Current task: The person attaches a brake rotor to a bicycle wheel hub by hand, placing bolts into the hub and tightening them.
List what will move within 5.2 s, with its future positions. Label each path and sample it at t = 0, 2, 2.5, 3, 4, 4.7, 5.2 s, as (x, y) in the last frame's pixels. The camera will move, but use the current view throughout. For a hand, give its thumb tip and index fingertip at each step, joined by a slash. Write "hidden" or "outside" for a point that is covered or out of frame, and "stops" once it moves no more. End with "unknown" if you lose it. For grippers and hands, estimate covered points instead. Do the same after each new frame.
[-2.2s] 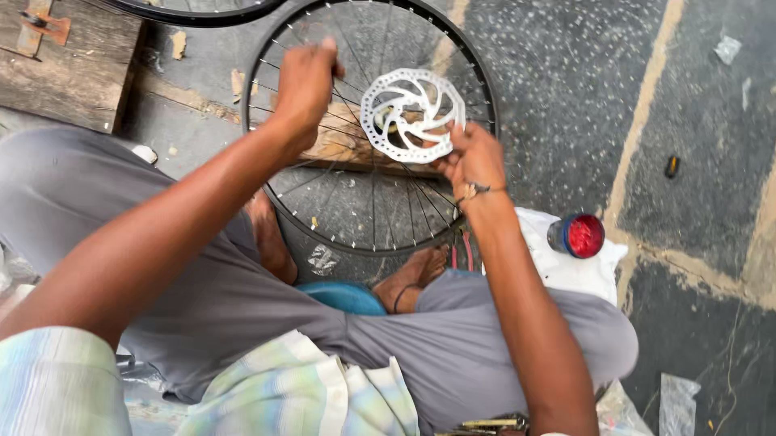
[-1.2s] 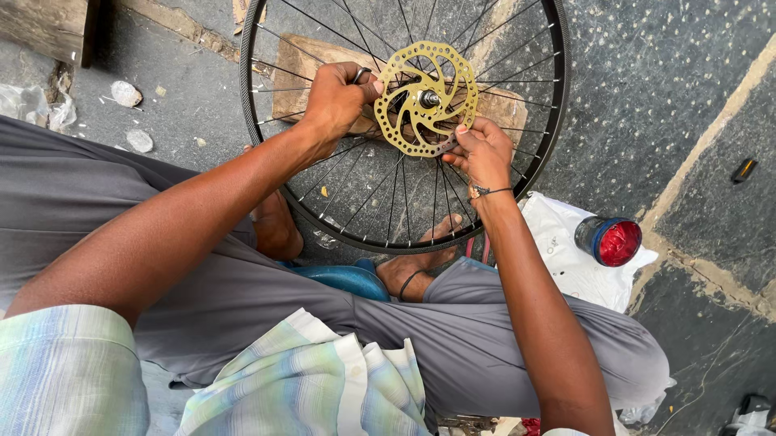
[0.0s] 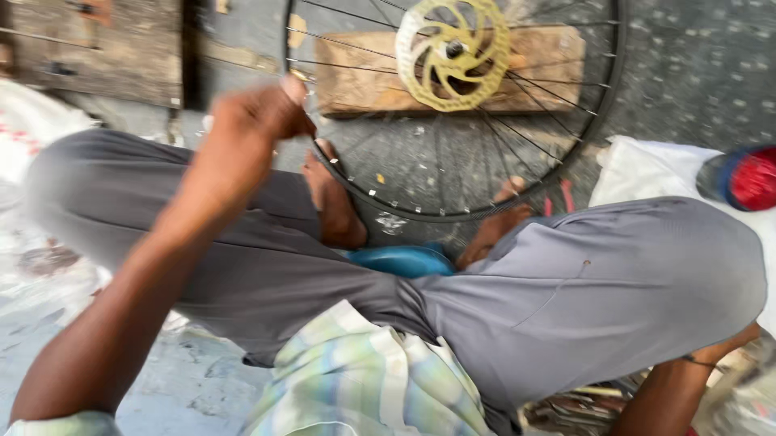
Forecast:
gold perforated brake rotor: (453, 51) (453, 51) (453, 51) (453, 51) (453, 51) (473, 53) (464, 48)
black Allen key: hidden hidden hidden (359, 19) hidden (420, 79) (416, 75)
small silver bolt: hidden hidden hidden hidden (489, 58) (513, 35) (512, 35)
right hand: (740, 282)/(729, 274) (621, 172)/(622, 166) (665, 165)/(651, 184) outside (495, 54)/(487, 46) (521, 27)/(517, 19) (519, 34)/(516, 25)

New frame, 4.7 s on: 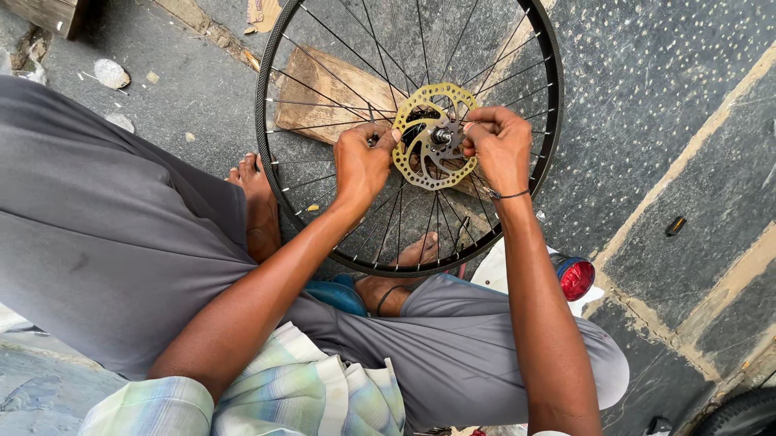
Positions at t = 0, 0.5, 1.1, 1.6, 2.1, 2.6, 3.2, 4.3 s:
gold perforated brake rotor: (438, 136) (434, 129) (438, 130) (444, 124) (449, 126) (452, 127) (452, 130) (445, 138)
black Allen key: (371, 122) (369, 117) (374, 113) (379, 112) (385, 111) (388, 114) (389, 117) hidden
small silver bolt: (462, 127) (459, 125) (449, 122) (449, 121) (448, 120) hidden hidden hidden
left hand: (398, 132)/(395, 137) (395, 128)/(394, 134) (397, 126)/(396, 133) (404, 122)/(402, 124) (410, 130)/(411, 137) (413, 129)/(412, 139) (413, 130)/(411, 142) (386, 120)/(401, 139)
right hand: (471, 126)/(469, 117) (465, 127)/(464, 119) (457, 122)/(456, 113) (452, 111)/(457, 103) (458, 110)/(464, 109) (457, 114)/(463, 121) (462, 106)/(470, 126) (453, 115)/(460, 132)

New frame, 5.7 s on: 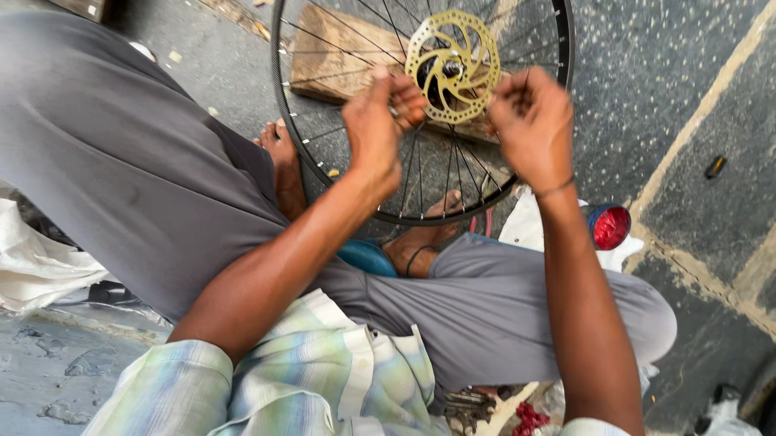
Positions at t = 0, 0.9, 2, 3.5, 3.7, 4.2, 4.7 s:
gold perforated brake rotor: (452, 67) (453, 80) stops
bunch of small silver bolts: hidden (388, 115) hidden hidden hidden (395, 100) (377, 107)
small silver bolt: hidden hidden hidden hidden hidden (405, 95) (466, 97)
left hand: (379, 72)/(408, 85) (412, 97)/(412, 104) (409, 92)/(409, 104) (394, 83)/(406, 108) (372, 71)/(393, 94) (368, 58)/(413, 58) (364, 71)/(395, 84)
right hand: (493, 98)/(497, 94) (483, 85)/(480, 77) (473, 86)/(471, 83) (472, 70)/(476, 95) (472, 78)/(478, 101) (405, 105)/(408, 88) (467, 94)/(470, 95)

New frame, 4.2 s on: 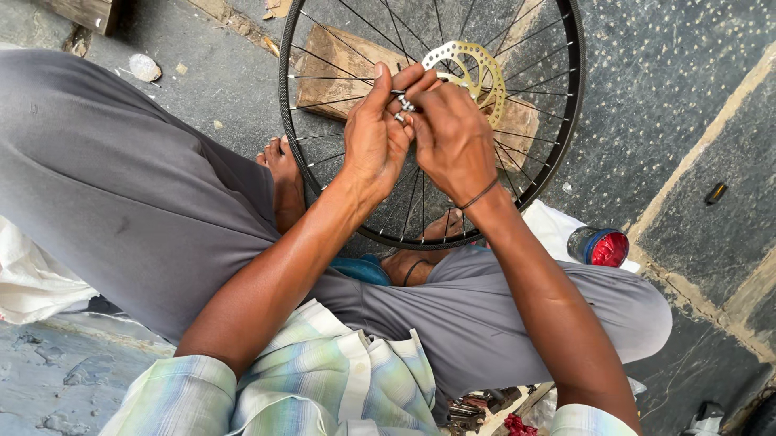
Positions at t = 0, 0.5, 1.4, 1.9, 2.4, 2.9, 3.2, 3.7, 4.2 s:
bunch of small silver bolts: (401, 110) (383, 115) stops
small silver bolt: (411, 107) (474, 107) (467, 109) (467, 111) (471, 110) (462, 111) (469, 108) (467, 111) (460, 109)
left hand: (375, 67)/(421, 68) (371, 78)/(402, 91) stops
right hand: (411, 116)/(414, 99) (475, 104)/(478, 105) (474, 107)/(475, 108) (473, 109)/(474, 110) (477, 107)/(478, 110) (472, 107)/(475, 110) (475, 108)/(476, 104) (475, 110)/(475, 108) (465, 109)/(475, 115)

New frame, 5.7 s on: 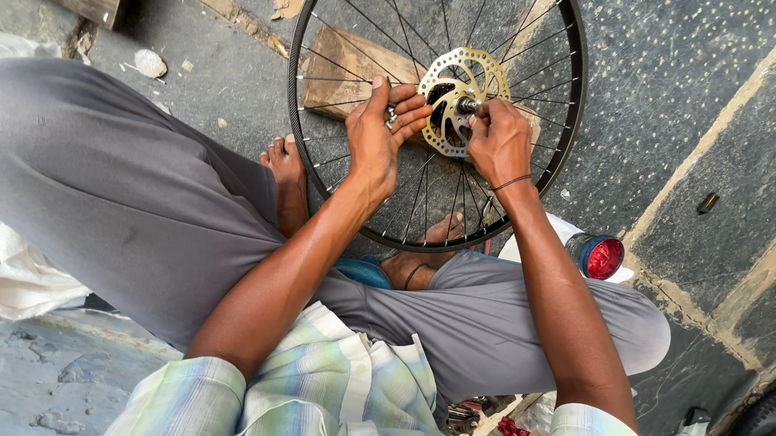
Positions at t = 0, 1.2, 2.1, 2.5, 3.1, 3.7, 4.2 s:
bunch of small silver bolts: (392, 115) (411, 120) (411, 125) (404, 117) hidden hidden hidden
small silver bolt: hidden hidden hidden hidden (481, 95) (447, 122) (445, 119)
left hand: (376, 80)/(412, 92) (393, 84)/(432, 89) (404, 87)/(427, 97) (400, 85)/(409, 97) (363, 74)/(394, 86) (357, 82)/(390, 91) (359, 84)/(390, 95)
right hand: (477, 117)/(480, 120) (415, 129)/(422, 127) (421, 116)/(428, 114) (421, 113)/(427, 103) (493, 102)/(489, 93) (450, 122)/(452, 118) (451, 123)/(455, 118)

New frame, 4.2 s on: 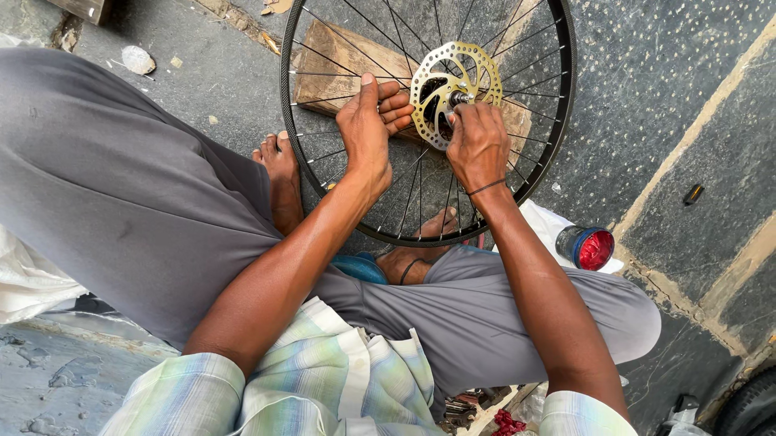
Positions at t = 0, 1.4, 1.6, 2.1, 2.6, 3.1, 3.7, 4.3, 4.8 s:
left hand: (366, 78)/(396, 89) (366, 77)/(397, 89) (369, 78)/(399, 91) (374, 74)/(406, 85) (393, 80)/(427, 80) (409, 93)/(438, 98) (373, 75)/(402, 77) (374, 79)/(402, 81) (373, 79)/(400, 82)
right hand: (456, 117)/(460, 112) (457, 114)/(461, 113) (452, 111)/(463, 118) (454, 112)/(461, 118) (412, 129)/(421, 119) (425, 122)/(433, 120) (466, 105)/(465, 98) (462, 90)/(462, 87) (459, 92)/(463, 86)

